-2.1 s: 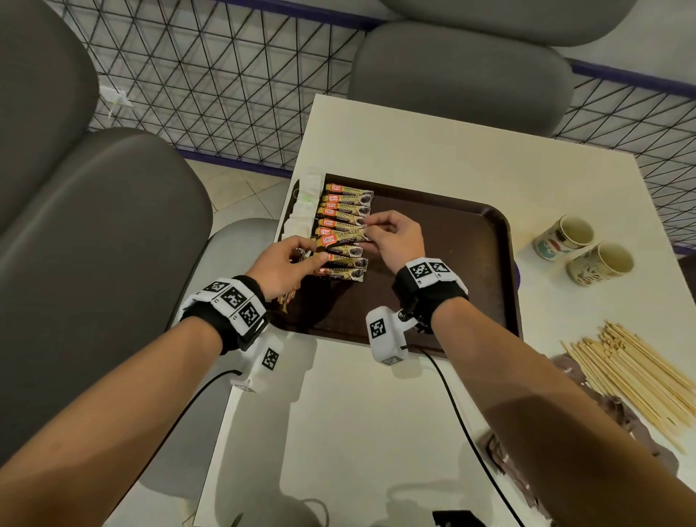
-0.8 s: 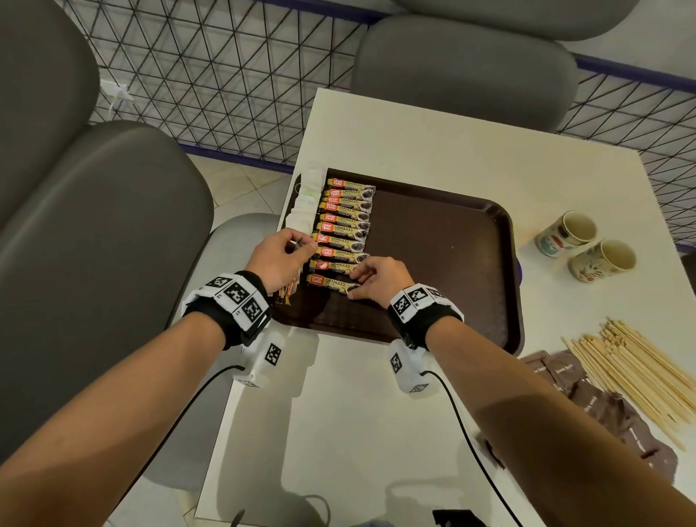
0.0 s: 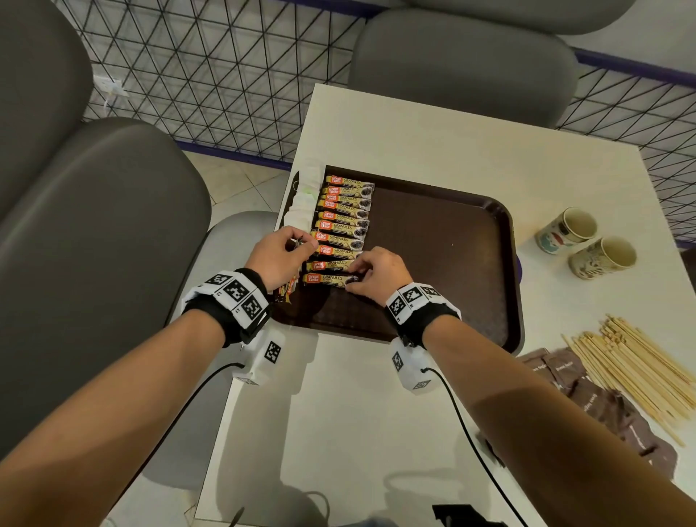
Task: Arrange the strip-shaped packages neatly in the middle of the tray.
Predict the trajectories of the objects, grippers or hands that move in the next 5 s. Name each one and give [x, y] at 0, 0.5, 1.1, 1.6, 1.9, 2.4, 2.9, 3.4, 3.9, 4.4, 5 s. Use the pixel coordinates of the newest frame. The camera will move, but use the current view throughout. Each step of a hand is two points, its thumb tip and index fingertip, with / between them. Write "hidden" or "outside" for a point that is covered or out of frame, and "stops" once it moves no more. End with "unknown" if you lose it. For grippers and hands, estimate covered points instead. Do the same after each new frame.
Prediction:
yellow strip coffee sachet: hidden hidden hidden [314, 279] [316, 264] [332, 287] [329, 292] [336, 276] [329, 304] [326, 296] [326, 296]
left hand: [314, 239]/[313, 241] [314, 237]/[312, 240] [314, 237]/[313, 240] [313, 232]/[312, 237] [313, 239]/[312, 233] [309, 276]/[316, 273] [315, 278]/[317, 267] [328, 285]/[323, 289] [314, 297]/[309, 282] [306, 297]/[305, 278] [300, 235]/[305, 239]
right hand: [347, 283]/[349, 272] [350, 268]/[351, 259] [332, 282]/[336, 271] [309, 258]/[322, 263] [312, 271]/[317, 258] [347, 287]/[340, 276] [341, 294]/[338, 285] [336, 275]/[341, 265] [355, 304]/[348, 301] [360, 287]/[350, 290] [298, 281]/[313, 276]

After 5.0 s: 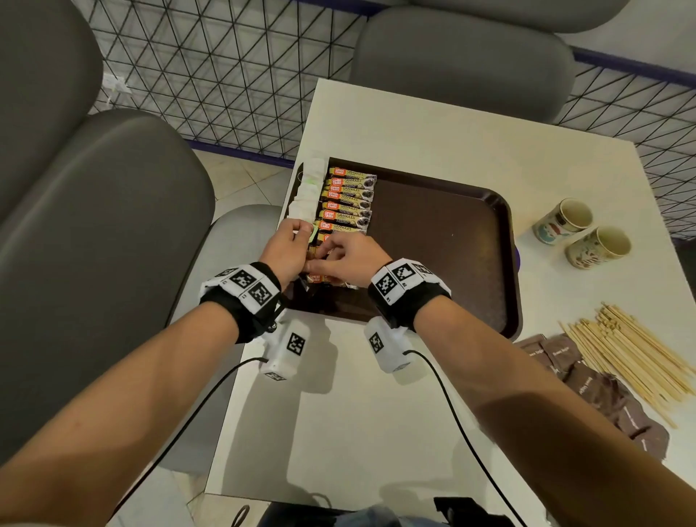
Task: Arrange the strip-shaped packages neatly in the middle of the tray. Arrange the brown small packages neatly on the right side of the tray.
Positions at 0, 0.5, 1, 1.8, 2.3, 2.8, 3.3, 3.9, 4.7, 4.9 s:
yellow strip coffee sachet: [306, 278] [317, 276] [329, 275] [328, 267] [329, 295] stops
left hand: [306, 221]/[311, 226] [307, 241]/[302, 227] [313, 250]/[309, 227] [321, 274]/[322, 273] [309, 290]/[307, 283] [310, 294]/[311, 275] [311, 291]/[314, 281] [453, 334]/[439, 291] [557, 426]/[541, 362] [555, 418]/[547, 360]
right hand: [305, 265]/[319, 260] [323, 264]/[324, 250] [322, 243]/[327, 260] [332, 269]/[339, 263] [341, 298]/[343, 291] [343, 292]/[351, 287] [344, 280]/[343, 277] [463, 311]/[475, 288] [569, 398]/[590, 366] [574, 396]/[582, 372]

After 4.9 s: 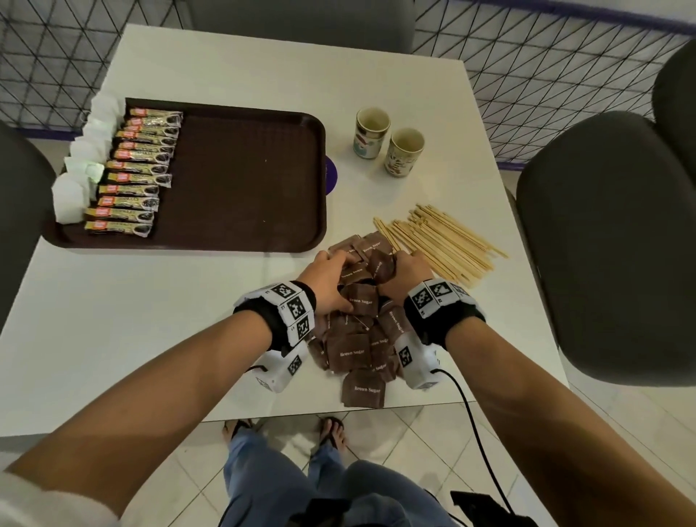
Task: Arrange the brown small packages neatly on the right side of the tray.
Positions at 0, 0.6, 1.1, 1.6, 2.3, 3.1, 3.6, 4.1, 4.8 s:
bunch of brown sugar packets: [364, 259] [386, 231] [354, 211] [300, 203] [305, 210] [283, 220] [227, 197] [120, 176] [133, 139]
brown sugar packet: hidden hidden hidden hidden hidden hidden hidden [160, 172] [202, 125]
left hand: [354, 309]/[352, 260] [398, 252]/[369, 217] [364, 199]/[355, 191] [315, 200]/[301, 186] [316, 205]/[311, 189] [292, 211]/[287, 194] [236, 181]/[234, 176] [128, 155]/[127, 152] [120, 118]/[124, 122]
right hand: [378, 288]/[393, 268] [392, 245]/[396, 226] [337, 234]/[350, 210] [347, 205]/[344, 176] [325, 215]/[334, 192] [340, 253]/[345, 234] [231, 207]/[247, 182] [158, 162]/[164, 159] [208, 119]/[207, 117]

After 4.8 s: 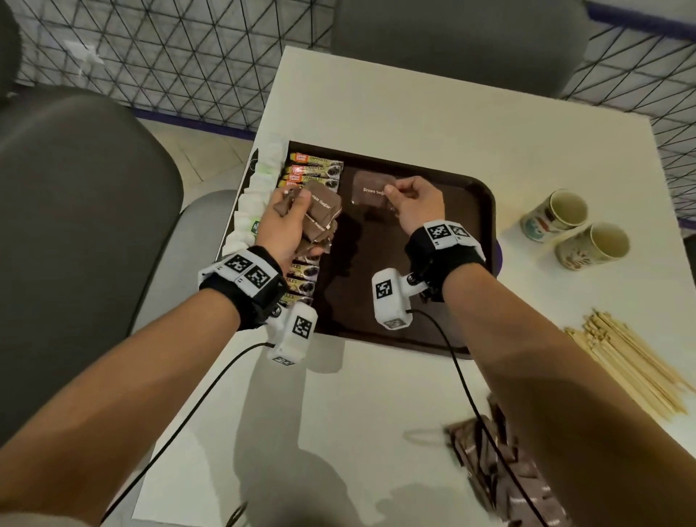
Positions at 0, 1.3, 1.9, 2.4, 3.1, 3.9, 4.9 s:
bunch of brown sugar packets: [314, 211] [324, 189] [326, 192] [319, 196] [312, 189] [316, 192] [315, 195]
brown sugar packet: [373, 189] [362, 162] [357, 161] [358, 155] stops
brown sugar packet: hidden hidden hidden [349, 179] [369, 172] [364, 176] [359, 178]
left hand: [309, 189]/[308, 191] [322, 168]/[323, 170] [324, 170]/[322, 172] [329, 172]/[319, 172] [320, 169]/[310, 165] [325, 174]/[316, 167] [322, 175]/[314, 172]
right hand: [384, 187]/[389, 189] [373, 164]/[378, 158] [358, 157]/[365, 168] [356, 183]/[354, 172] [378, 171]/[381, 161] [372, 174]/[376, 178] [369, 180]/[377, 175]

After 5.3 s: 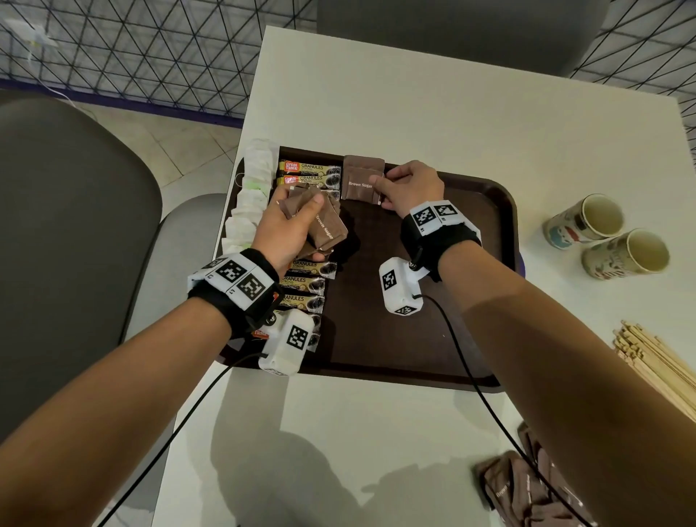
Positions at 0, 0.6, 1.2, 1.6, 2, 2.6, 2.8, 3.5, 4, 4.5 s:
bunch of brown sugar packets: [318, 218] [307, 212] [303, 199] [303, 201] [305, 204] [314, 206] [316, 209] [321, 233] [314, 217] [316, 218]
brown sugar packet: hidden [340, 223] [367, 186] [362, 193] [360, 195] hidden hidden hidden hidden hidden
brown sugar packet: hidden hidden hidden hidden hidden hidden [321, 200] [330, 212] [353, 209] [356, 195]
left hand: [322, 194]/[313, 189] [325, 201]/[304, 186] [318, 188]/[302, 174] [320, 192]/[304, 180] [322, 192]/[306, 183] [321, 191]/[309, 179] [329, 194]/[315, 183] [353, 230]/[331, 202] [332, 207]/[318, 199] [339, 206]/[322, 201]
right hand: [371, 174]/[387, 177] [350, 220]/[352, 195] [383, 177]/[378, 172] [376, 185]/[375, 181] [375, 186]/[380, 181] [331, 195]/[340, 190] [328, 207]/[339, 192] [349, 197]/[356, 204] [344, 232]/[351, 211] [371, 181]/[365, 165]

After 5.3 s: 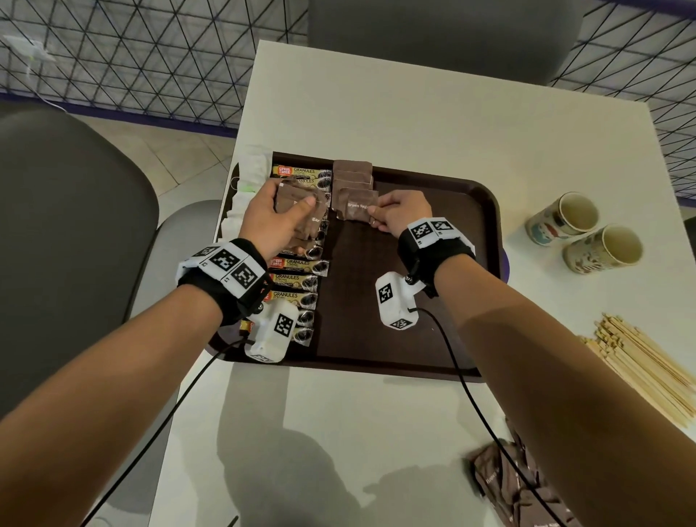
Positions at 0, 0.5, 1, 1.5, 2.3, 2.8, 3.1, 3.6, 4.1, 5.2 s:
bunch of brown sugar packets: [301, 209] [299, 210] [304, 214] [311, 221] [306, 218] [309, 227] [310, 227] [300, 221] [301, 221] [311, 223]
brown sugar packet: hidden hidden hidden [315, 216] [345, 221] [339, 225] [342, 199] [358, 225] [351, 219] hidden
left hand: [312, 196]/[301, 191] [311, 197]/[302, 192] [318, 202]/[306, 193] [346, 239]/[315, 204] [330, 205]/[310, 196] [330, 215]/[315, 205] [324, 211]/[309, 201] [309, 210]/[298, 199] [310, 209]/[299, 200] [325, 219]/[305, 201]
right hand: [368, 208]/[373, 208] [361, 210]/[369, 206] [361, 191]/[372, 196] [321, 222]/[340, 218] [362, 199]/[355, 199] [337, 207]/[349, 195] [351, 203]/[360, 199] [367, 219]/[362, 211] [361, 219]/[366, 208] [332, 226]/[339, 224]

